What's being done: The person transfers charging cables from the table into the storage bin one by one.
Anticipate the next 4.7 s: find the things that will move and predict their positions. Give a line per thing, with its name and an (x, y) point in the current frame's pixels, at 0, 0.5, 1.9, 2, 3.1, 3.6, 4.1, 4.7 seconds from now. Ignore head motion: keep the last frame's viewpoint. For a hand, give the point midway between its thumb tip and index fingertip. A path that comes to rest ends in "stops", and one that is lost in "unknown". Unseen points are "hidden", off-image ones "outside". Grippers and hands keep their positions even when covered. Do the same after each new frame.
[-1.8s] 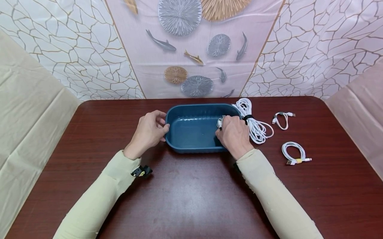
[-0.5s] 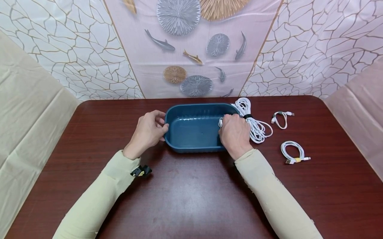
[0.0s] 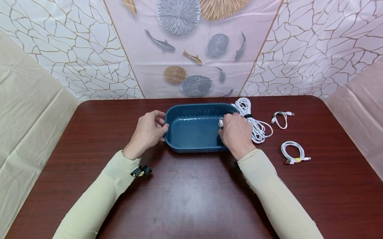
right hand: (228, 128) (228, 130) (227, 129) (227, 130) (230, 129) (231, 129) (235, 128) (240, 126)

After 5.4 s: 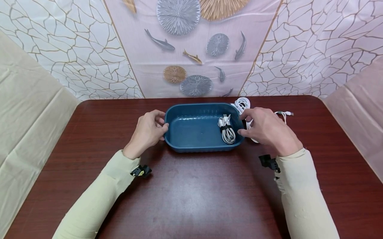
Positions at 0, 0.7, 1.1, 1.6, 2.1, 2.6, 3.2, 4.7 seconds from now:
right hand: (242, 126) (247, 124) (249, 124) (253, 125) (257, 126) (260, 127) (266, 129) (276, 132)

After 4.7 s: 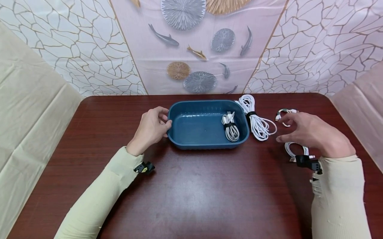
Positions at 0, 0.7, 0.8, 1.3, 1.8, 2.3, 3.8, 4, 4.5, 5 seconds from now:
right hand: (281, 130) (287, 132) (287, 133) (288, 134) (288, 135) (287, 139) (290, 149) stops

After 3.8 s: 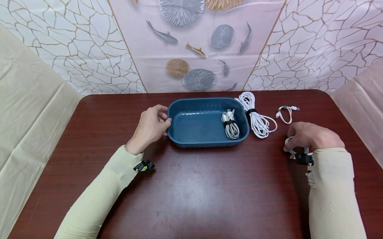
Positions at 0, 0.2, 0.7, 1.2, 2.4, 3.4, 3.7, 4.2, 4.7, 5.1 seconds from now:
coiled white cable with yellow tie: (297, 147) (297, 147) (296, 147) (296, 147) (295, 144) (295, 141) (294, 139) (294, 138) (293, 136) (293, 134)
right hand: (290, 146) (291, 146) (290, 146) (288, 147) (289, 143) (288, 137) (287, 136) (287, 134) stops

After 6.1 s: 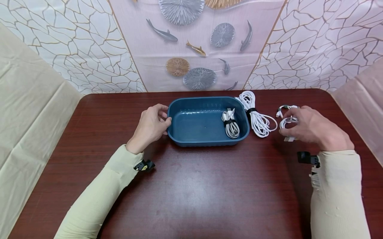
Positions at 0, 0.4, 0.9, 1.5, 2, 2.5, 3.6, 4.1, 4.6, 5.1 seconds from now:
coiled white cable with yellow tie: (291, 128) (290, 126) (288, 125) (287, 124) (285, 123) (281, 120) (277, 117) (275, 116) (272, 116) (270, 115)
right hand: (284, 125) (282, 124) (282, 123) (279, 122) (278, 120) (275, 117) (272, 113) (269, 113) (266, 112) (265, 111)

